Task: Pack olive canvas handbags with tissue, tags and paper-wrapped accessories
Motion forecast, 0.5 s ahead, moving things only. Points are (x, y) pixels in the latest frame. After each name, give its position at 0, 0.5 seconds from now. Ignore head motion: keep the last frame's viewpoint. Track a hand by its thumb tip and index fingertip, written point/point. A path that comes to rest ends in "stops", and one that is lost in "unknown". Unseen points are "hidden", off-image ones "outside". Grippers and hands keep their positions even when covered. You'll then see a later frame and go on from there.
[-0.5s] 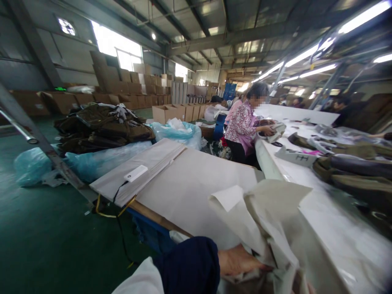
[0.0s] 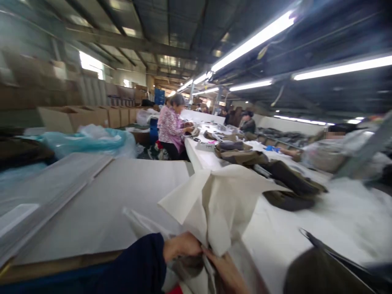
large beige sheet of stuffing paper: (211, 216) (262, 216)
left hand: (212, 251)/(213, 248) (202, 235)/(202, 219)
right hand: (206, 245)/(205, 235) (261, 226)/(249, 220)

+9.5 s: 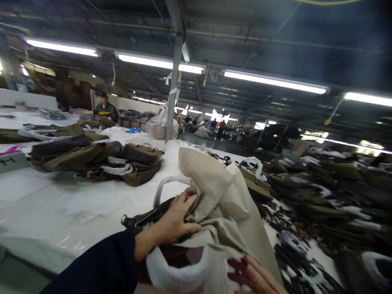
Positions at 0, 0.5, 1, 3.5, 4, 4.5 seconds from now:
large beige sheet of stuffing paper: (214, 208) (198, 205) (186, 223) hidden (177, 235) (177, 235)
left hand: (199, 228)/(200, 197) (197, 232)/(207, 227) (177, 189)/(189, 190) unknown

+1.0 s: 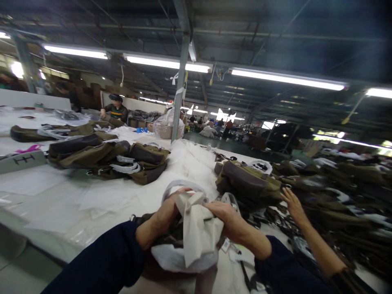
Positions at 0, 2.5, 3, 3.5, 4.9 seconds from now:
olive canvas handbag with white-wrapped handles: (178, 253) hidden (182, 249) (184, 254) (190, 246)
large beige sheet of stuffing paper: (196, 225) hidden (190, 238) (190, 238) hidden

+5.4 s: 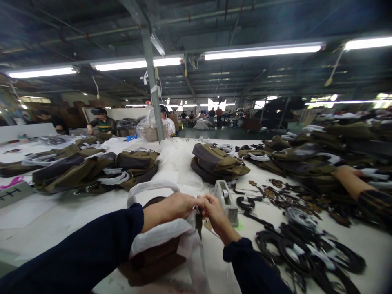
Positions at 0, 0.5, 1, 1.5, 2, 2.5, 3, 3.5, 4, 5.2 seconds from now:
olive canvas handbag with white-wrapped handles: (160, 249) (158, 250) (161, 245) (145, 246) (173, 228) (159, 236) (157, 238) (152, 246) (156, 243) (164, 236)
left hand: (194, 213)/(203, 212) (194, 206)/(197, 204) (173, 212)/(172, 209) (127, 231)/(128, 227) (103, 218)/(106, 213) (160, 196)/(165, 186) (159, 192)/(160, 194) (161, 202)/(162, 207) (152, 198)/(155, 197) (156, 197)/(162, 188)
right hand: (198, 196)/(201, 204) (197, 196)/(201, 203) (203, 193)/(209, 202) (193, 193)/(202, 201) (212, 189)/(217, 196) (181, 188)/(180, 184) (176, 192)/(179, 195) (176, 187)/(180, 194) (183, 188)/(183, 184) (181, 193)/(185, 190)

